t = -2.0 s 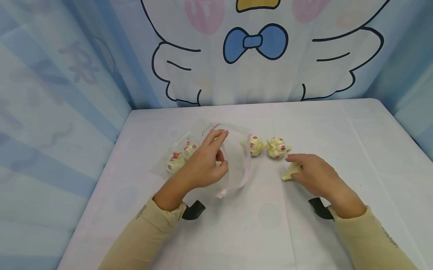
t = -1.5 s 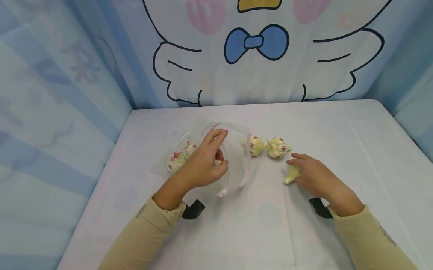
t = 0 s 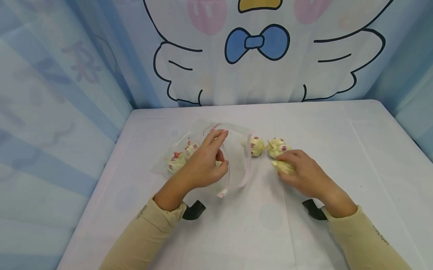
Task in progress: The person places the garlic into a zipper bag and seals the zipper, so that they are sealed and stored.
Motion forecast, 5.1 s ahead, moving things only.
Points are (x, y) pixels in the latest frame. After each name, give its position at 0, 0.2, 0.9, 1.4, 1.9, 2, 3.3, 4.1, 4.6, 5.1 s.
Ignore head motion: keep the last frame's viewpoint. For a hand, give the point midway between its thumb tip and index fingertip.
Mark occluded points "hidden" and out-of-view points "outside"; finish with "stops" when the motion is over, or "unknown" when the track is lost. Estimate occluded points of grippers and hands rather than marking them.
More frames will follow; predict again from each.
cream garlic bulb with purple spots: (286, 167) (282, 168) (275, 168) (265, 166) (254, 163) (253, 163) (226, 166) (206, 157) (195, 151) (195, 148)
right hand: (277, 165) (275, 165) (271, 163) (267, 166) (267, 166) (266, 167) (233, 172) (230, 171) (225, 173) (226, 175)

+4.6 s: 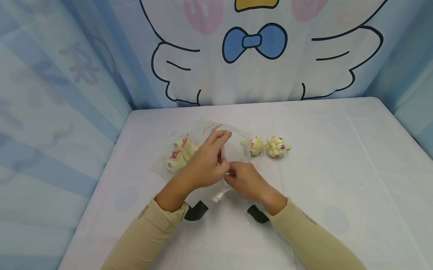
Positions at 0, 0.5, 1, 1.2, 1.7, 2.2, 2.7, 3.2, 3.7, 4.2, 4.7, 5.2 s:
cream garlic bulb with purple spots: (276, 147) (276, 147) (276, 147) (276, 147) (276, 147) (276, 147) (276, 147) (275, 147) (275, 146) (273, 147) (278, 145) (284, 140)
right hand: (224, 172) (224, 174) (224, 173) (227, 172) (244, 168) (272, 154) (280, 145) (278, 145) (276, 144) (276, 145) (285, 142) (293, 139)

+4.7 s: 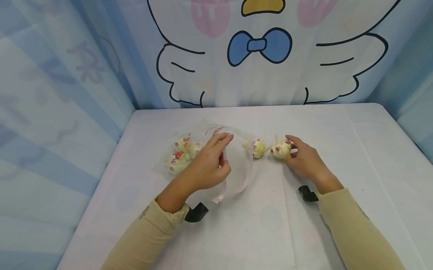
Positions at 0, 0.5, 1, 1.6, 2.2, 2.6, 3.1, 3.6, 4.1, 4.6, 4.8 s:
cream garlic bulb with purple spots: (281, 149) (288, 144) (287, 141) (282, 143) (273, 152) (263, 158) (257, 160) (246, 160) (237, 156) (231, 158) (230, 158)
right hand: (287, 146) (296, 143) (296, 146) (295, 146) (288, 153) (280, 158) (274, 161) (261, 162) (251, 163) (241, 165) (238, 164)

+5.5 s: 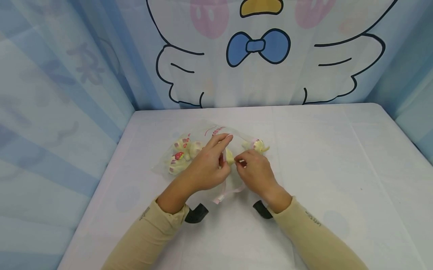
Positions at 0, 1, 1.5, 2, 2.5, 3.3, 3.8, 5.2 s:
cream garlic bulb with purple spots: (228, 157) (191, 162) (187, 164) stops
right hand: (237, 162) (227, 166) (225, 172) (224, 169) (225, 168) (240, 165) (262, 152) (257, 144)

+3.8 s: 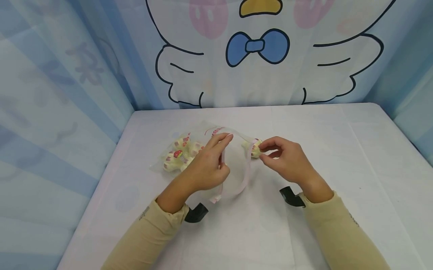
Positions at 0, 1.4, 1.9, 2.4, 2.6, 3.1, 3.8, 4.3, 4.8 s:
cream garlic bulb with purple spots: (256, 149) (256, 150) (258, 149) (258, 150) (260, 150) (261, 148) (262, 151) (262, 148) (266, 139)
right hand: (261, 152) (256, 144) (259, 147) (259, 148) (258, 149) (259, 146) (262, 144) (268, 143) (278, 141)

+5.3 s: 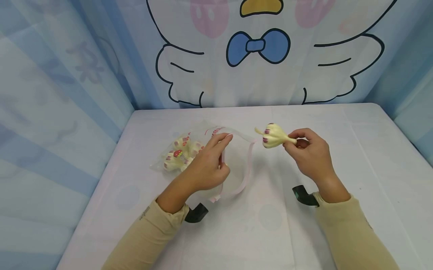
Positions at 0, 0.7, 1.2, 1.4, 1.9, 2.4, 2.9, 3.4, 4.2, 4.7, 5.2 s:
cream garlic bulb with purple spots: (273, 136) (266, 154) (253, 163) (247, 167) (236, 174) (230, 173) (228, 171) (227, 163) (205, 149) (203, 148) (201, 147)
right hand: (288, 140) (282, 156) (268, 163) (263, 166) (253, 170) (244, 172) (240, 171) (238, 169) (232, 170) (228, 171) (225, 175)

